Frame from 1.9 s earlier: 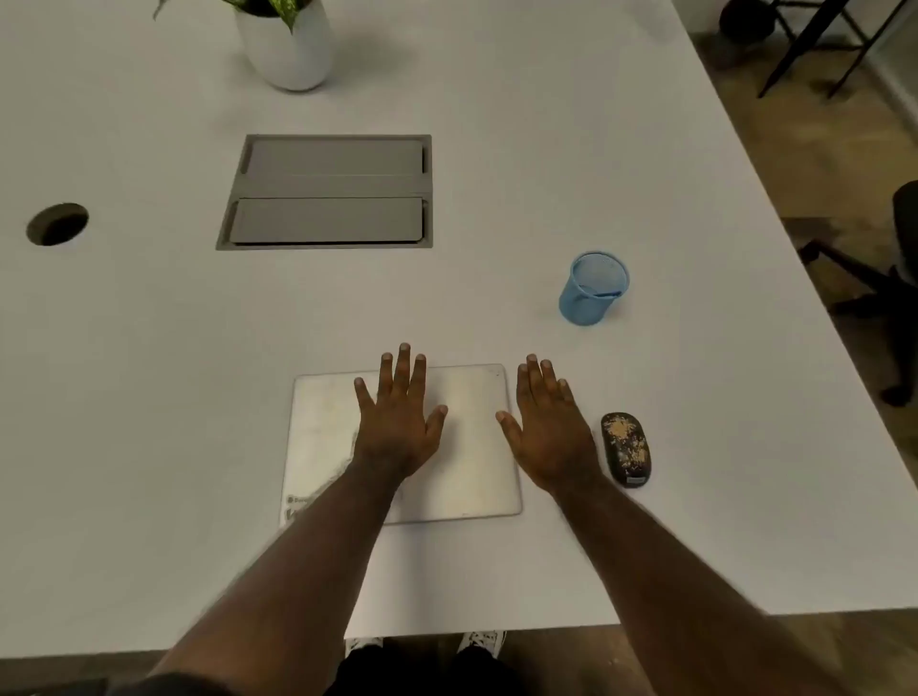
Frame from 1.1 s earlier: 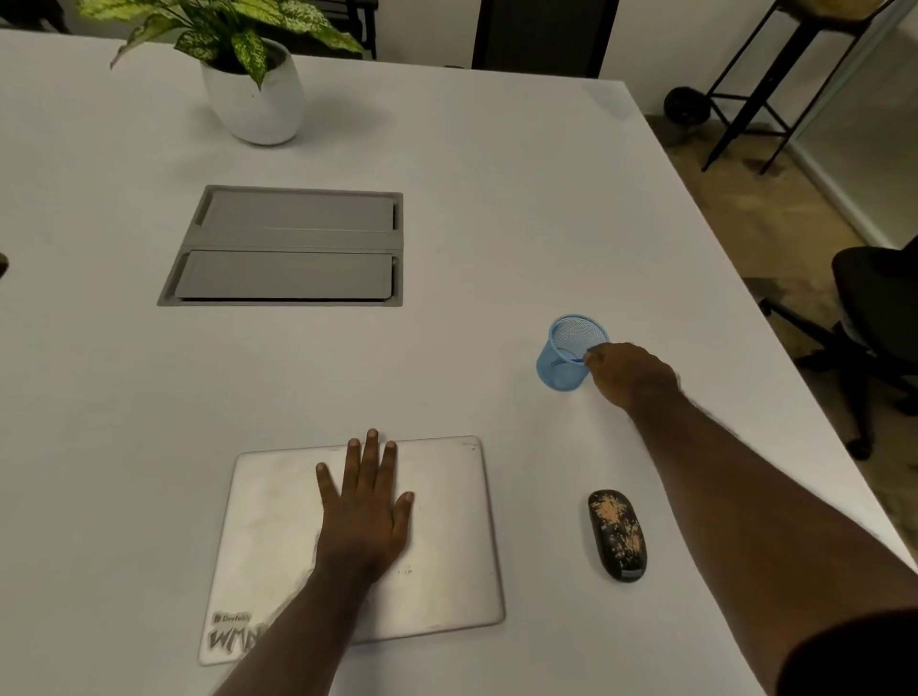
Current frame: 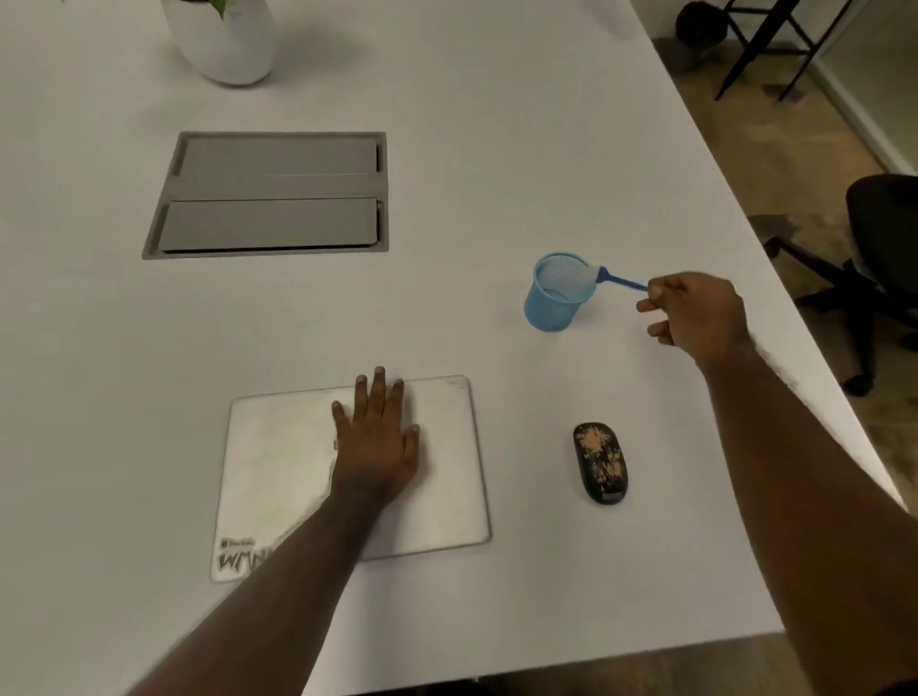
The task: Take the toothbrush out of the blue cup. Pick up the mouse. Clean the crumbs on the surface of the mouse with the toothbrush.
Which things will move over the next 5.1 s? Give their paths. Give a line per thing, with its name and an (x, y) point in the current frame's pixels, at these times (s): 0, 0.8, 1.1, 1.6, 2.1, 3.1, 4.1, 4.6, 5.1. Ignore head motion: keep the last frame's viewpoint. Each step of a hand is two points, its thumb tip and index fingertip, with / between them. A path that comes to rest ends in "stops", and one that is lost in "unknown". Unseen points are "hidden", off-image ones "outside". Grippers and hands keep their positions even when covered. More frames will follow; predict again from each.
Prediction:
small blue toothbrush: (628, 283) (638, 426) (639, 427) (712, 468) outside outside outside outside outside
black computer mouse: (601, 462) (601, 463) (602, 461) (649, 500) (740, 637) outside outside outside outside
left hand: (412, 426)/(396, 381) (582, 472)/(594, 477) (589, 466)/(593, 457) (639, 504)/(653, 492) (727, 616)/(766, 650) outside outside outside outside
right hand: (657, 290)/(646, 290) (645, 450)/(631, 448) (652, 450)/(636, 446) (719, 503)/(699, 492) outside outside outside outside outside

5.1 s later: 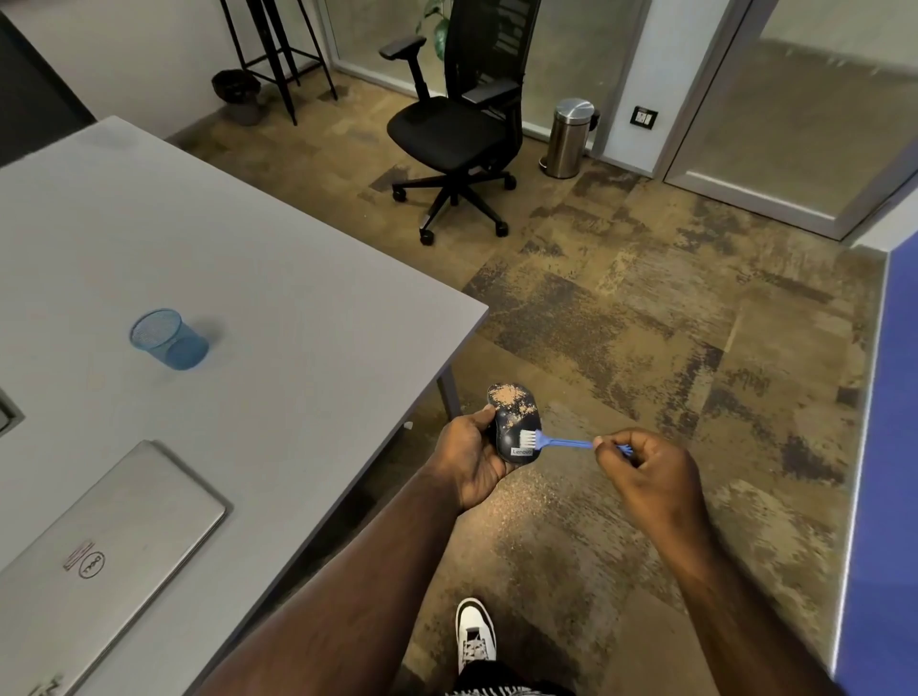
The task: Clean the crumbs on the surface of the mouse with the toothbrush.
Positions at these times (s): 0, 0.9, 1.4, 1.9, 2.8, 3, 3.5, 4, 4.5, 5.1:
small blue toothbrush: (574, 443) (615, 415) (612, 417) (583, 468) (572, 441) (571, 446) (569, 474) (581, 430) (579, 420) (580, 416)
black computer mouse: (514, 422) (524, 427) (524, 425) (515, 424) (520, 422) (520, 421) (519, 420) (524, 422) (524, 428) (530, 432)
left hand: (491, 414)/(518, 414) (505, 418)/(528, 417) (501, 416)/(529, 415) (491, 416)/(523, 417) (498, 414)/(524, 413) (496, 412)/(522, 410) (497, 412)/(523, 412) (500, 413)/(526, 412) (502, 419)/(528, 416) (508, 418)/(538, 422)
right hand: (598, 442)/(595, 453) (634, 414)/(630, 423) (634, 419)/(629, 430) (602, 467)/(601, 471) (589, 455)/(587, 450) (586, 458)/(585, 452) (585, 481)/(587, 479) (601, 428)/(598, 433) (603, 414)/(602, 423) (605, 406)/(604, 422)

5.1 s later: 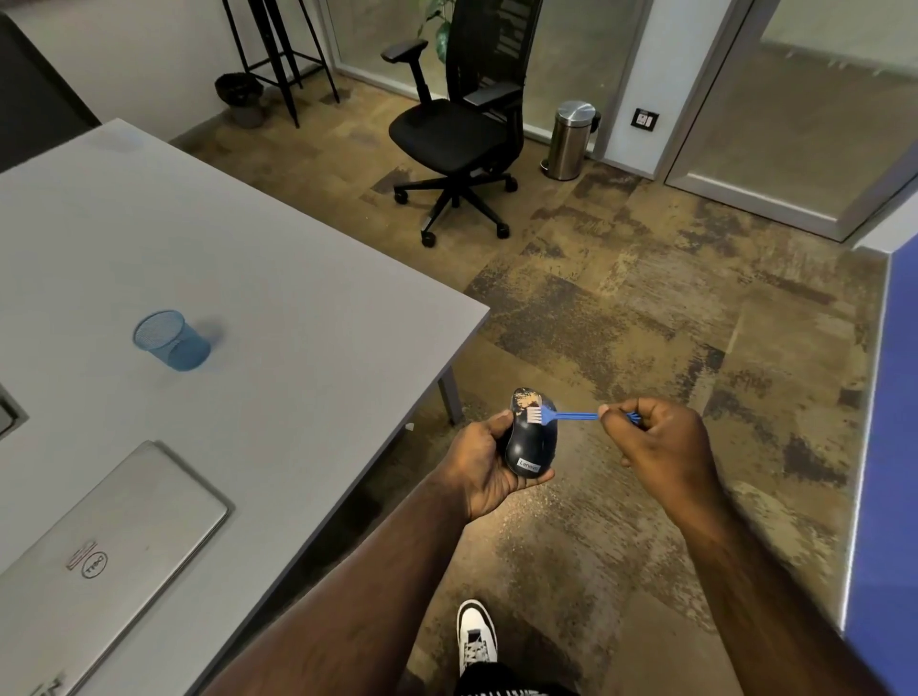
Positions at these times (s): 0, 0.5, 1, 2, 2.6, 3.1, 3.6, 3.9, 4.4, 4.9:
small blue toothbrush: (581, 416) (618, 412) (581, 430) (604, 414) (617, 409) (574, 416) (589, 401) (610, 394) (599, 401) (595, 397)
right hand: (605, 407)/(604, 423) (634, 406)/(630, 416) (604, 418)/(601, 429) (627, 408)/(624, 417) (640, 402)/(638, 411) (596, 405)/(597, 420) (611, 388)/(609, 403) (631, 384)/(628, 393) (618, 389)/(619, 403) (612, 385)/(615, 400)

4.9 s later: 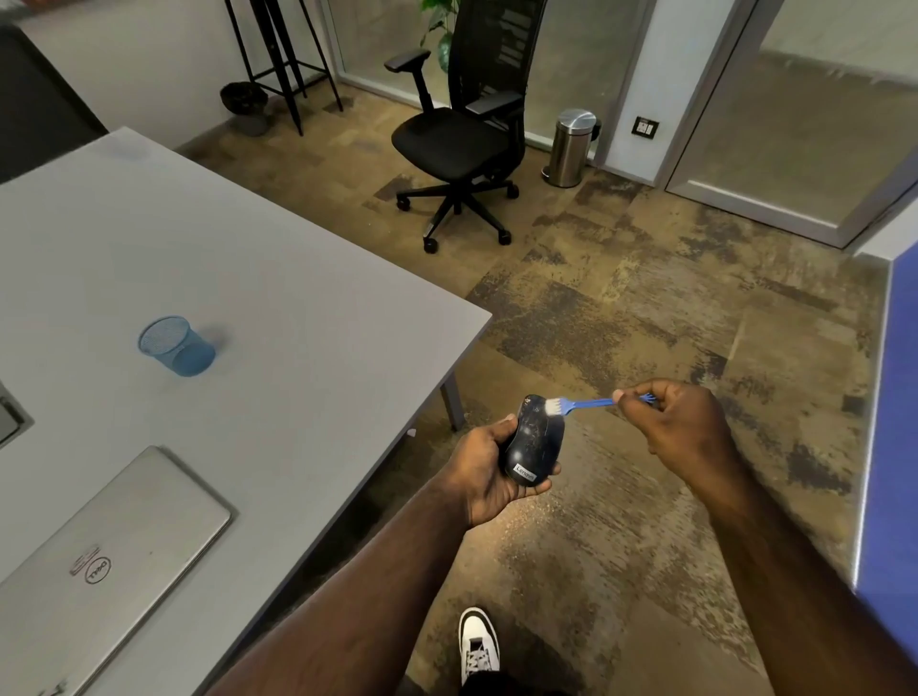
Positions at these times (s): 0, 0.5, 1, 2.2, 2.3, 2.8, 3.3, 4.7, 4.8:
small blue toothbrush: (598, 403) (597, 407) (569, 472) (605, 435) (591, 425) (598, 410) (607, 390) (591, 408) (613, 395)
black computer mouse: (534, 439) (531, 439) (526, 427) (513, 424) (522, 428) (527, 430) (538, 441) stops
left hand: (513, 423)/(544, 432) (508, 422)/(542, 431) (506, 412)/(535, 416) (489, 409)/(527, 417) (498, 414)/(540, 423) (504, 416)/(545, 424) (517, 424)/(551, 432) stops
right hand: (615, 391)/(618, 406) (616, 400)/(614, 407) (595, 472)/(586, 466) (631, 439)/(621, 435) (619, 426)/(607, 422) (621, 406)/(616, 412) (628, 382)/(622, 389) (611, 397)/(610, 407) (631, 384)/(626, 393)

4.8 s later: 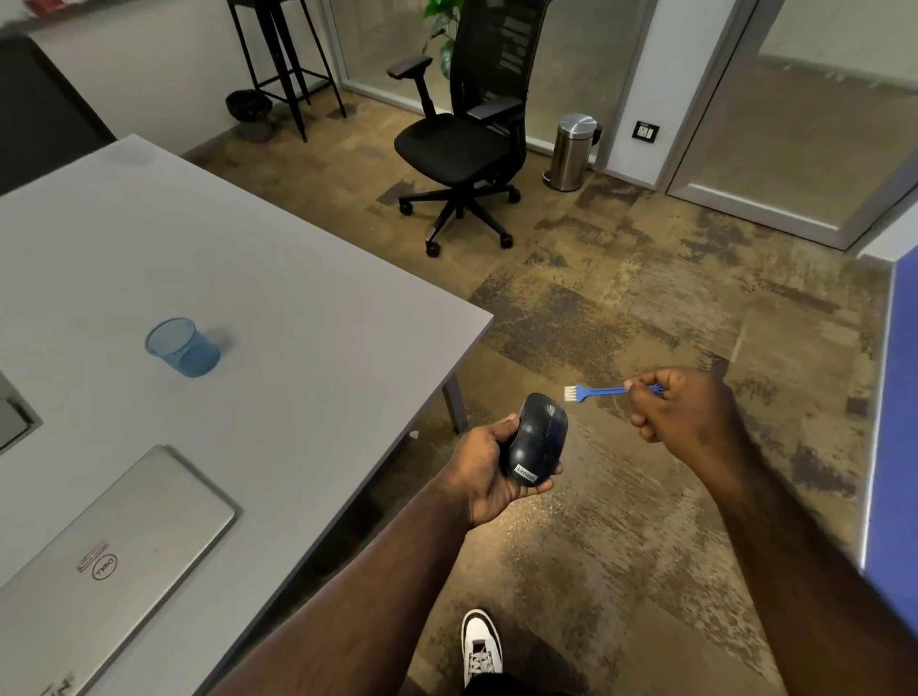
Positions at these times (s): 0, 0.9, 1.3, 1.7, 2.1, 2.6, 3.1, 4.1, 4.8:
small blue toothbrush: (611, 392) (594, 392) (585, 404) (587, 405) (591, 392) (580, 404) (575, 420) (571, 399) (594, 400)
black computer mouse: (536, 438) (526, 436) (530, 432) (529, 433) (523, 432) (518, 423) (511, 423) (529, 420) (524, 420)
left hand: (517, 424)/(549, 430) (509, 422)/(541, 429) (512, 418)/(544, 425) (512, 417)/(546, 424) (502, 417)/(542, 426) (490, 410)/(535, 420) (485, 411)/(527, 417) (506, 408)/(539, 405) (503, 408)/(532, 403)
right hand: (628, 380)/(624, 390) (612, 388)/(603, 388) (603, 399)/(595, 402) (610, 396)/(600, 396) (614, 387)/(604, 385) (597, 408)/(587, 407) (595, 411)/(585, 409) (590, 398)/(581, 393) (612, 400)/(597, 395)

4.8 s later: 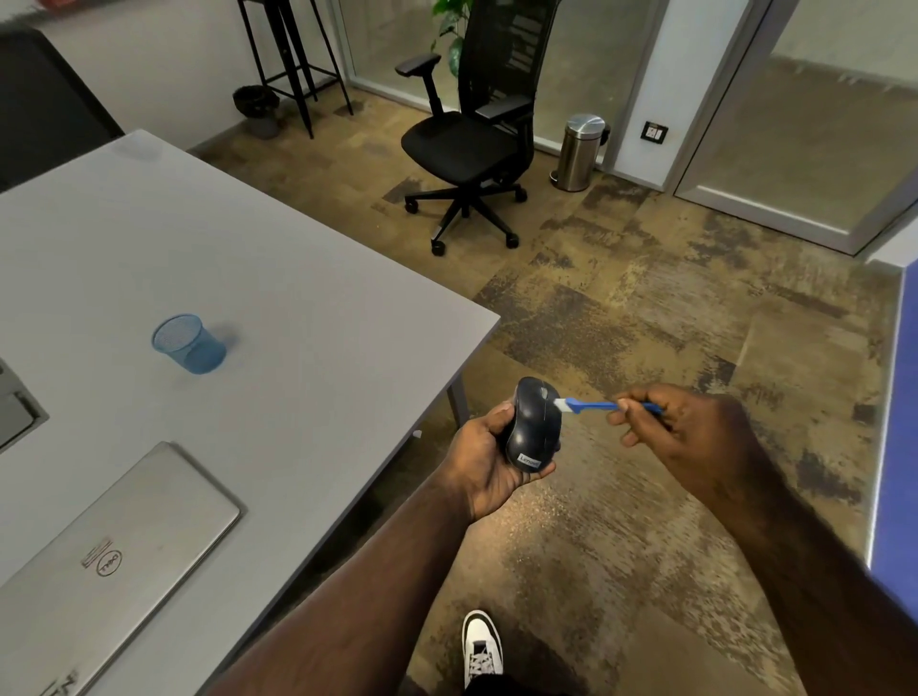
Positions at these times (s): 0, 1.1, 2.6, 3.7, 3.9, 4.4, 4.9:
small blue toothbrush: (607, 406) (588, 389) (581, 426) (598, 398) (566, 455) (596, 382) (571, 402)
black computer mouse: (534, 425) (544, 443) (531, 432) (519, 424) stops
left hand: (513, 411)/(541, 407) (535, 440)/(558, 413) (508, 413)/(558, 427) (496, 407)/(550, 418) (495, 408)/(548, 416) (511, 411)/(536, 410) (506, 416)/(530, 411)
right hand: (625, 406)/(609, 402) (604, 374)/(597, 382) (594, 412)/(585, 414) (618, 389)/(604, 384) (582, 435)/(571, 437) (612, 372)/(602, 372) (585, 387)/(574, 392)

